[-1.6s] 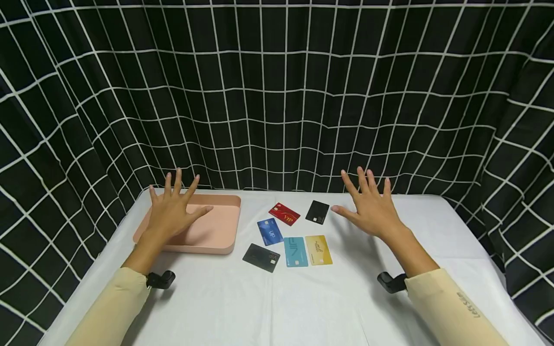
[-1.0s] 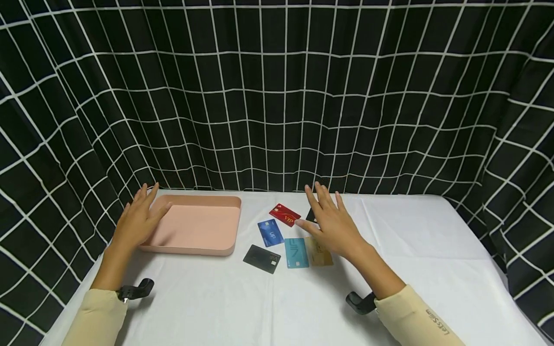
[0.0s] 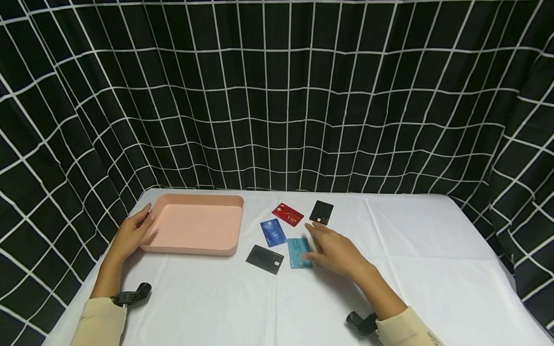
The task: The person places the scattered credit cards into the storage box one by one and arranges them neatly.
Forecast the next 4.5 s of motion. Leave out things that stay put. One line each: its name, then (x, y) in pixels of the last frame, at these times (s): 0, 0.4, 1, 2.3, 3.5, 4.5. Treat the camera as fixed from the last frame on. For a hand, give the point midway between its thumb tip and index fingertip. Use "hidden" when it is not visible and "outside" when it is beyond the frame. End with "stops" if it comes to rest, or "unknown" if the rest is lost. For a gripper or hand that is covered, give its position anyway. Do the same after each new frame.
gold credit card: (321, 252) (321, 251) (322, 251) (336, 256) (335, 249) (308, 243)
right hand: (314, 234) (324, 240) (328, 244) (345, 240) (347, 231) (327, 228)

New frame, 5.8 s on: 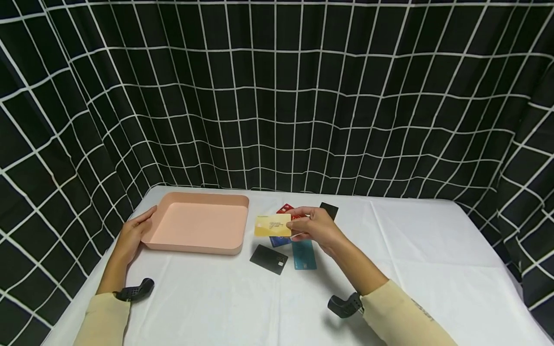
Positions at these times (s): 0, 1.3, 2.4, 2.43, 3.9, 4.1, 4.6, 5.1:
gold credit card: (274, 225) (242, 216) (224, 209) (224, 209) (204, 213) (203, 213) (197, 214) (195, 217)
right hand: (298, 216) (268, 207) (252, 202) (251, 202) (232, 205) (231, 206) (227, 208) (223, 209)

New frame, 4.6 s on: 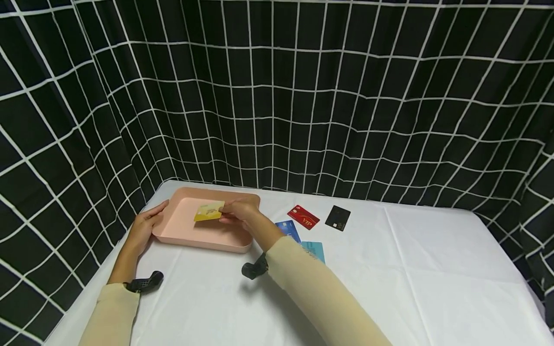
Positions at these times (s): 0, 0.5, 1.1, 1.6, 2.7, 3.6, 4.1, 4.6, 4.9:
gold credit card: (209, 211) (206, 214) (204, 216) (205, 218) (198, 217) (190, 215) (185, 216) stops
right hand: (238, 206) (235, 208) (232, 209) (232, 209) (228, 206) (217, 199) (213, 201) (215, 201) (218, 200)

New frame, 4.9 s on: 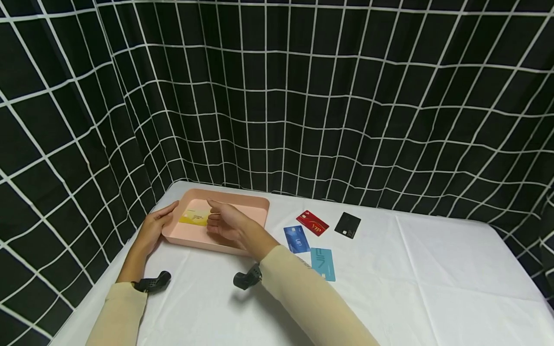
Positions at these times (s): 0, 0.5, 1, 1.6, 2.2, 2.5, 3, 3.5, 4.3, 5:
right hand: (227, 203) (225, 200) (233, 203) (253, 215) (278, 227) (286, 234) (294, 243) (299, 251) (302, 258) (303, 259)

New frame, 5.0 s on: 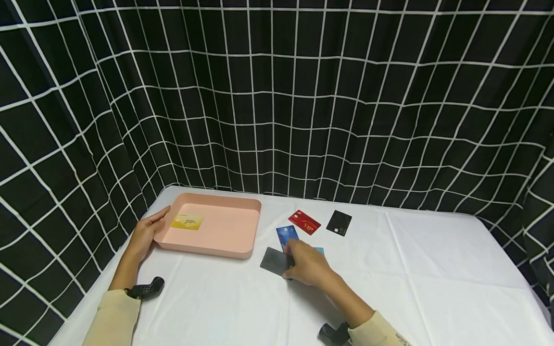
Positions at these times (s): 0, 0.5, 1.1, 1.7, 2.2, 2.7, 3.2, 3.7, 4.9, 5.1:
black credit card: (279, 262) (278, 262) (278, 264) (278, 263) (278, 264) (276, 263) (276, 260) (275, 256) (265, 238) (261, 234)
right hand: (296, 258) (295, 255) (295, 255) (293, 255) (292, 255) (292, 254) (293, 251) (292, 246) (286, 229) (283, 225)

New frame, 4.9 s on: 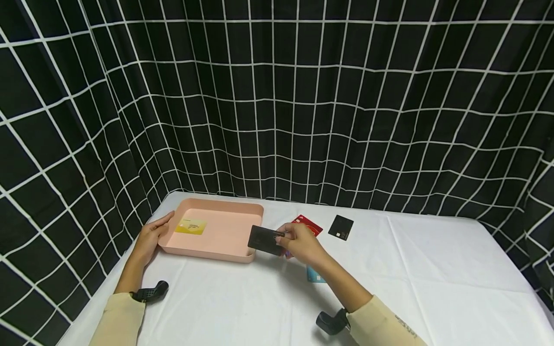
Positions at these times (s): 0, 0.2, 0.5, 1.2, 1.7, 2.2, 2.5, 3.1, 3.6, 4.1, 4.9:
black credit card: (267, 240) (264, 236) (257, 230) (241, 228) (237, 226) (229, 226) (226, 224) (223, 227) (218, 227) stops
right hand: (288, 233) (285, 228) (279, 224) (264, 221) (259, 218) (253, 216) (250, 216) (246, 218) stops

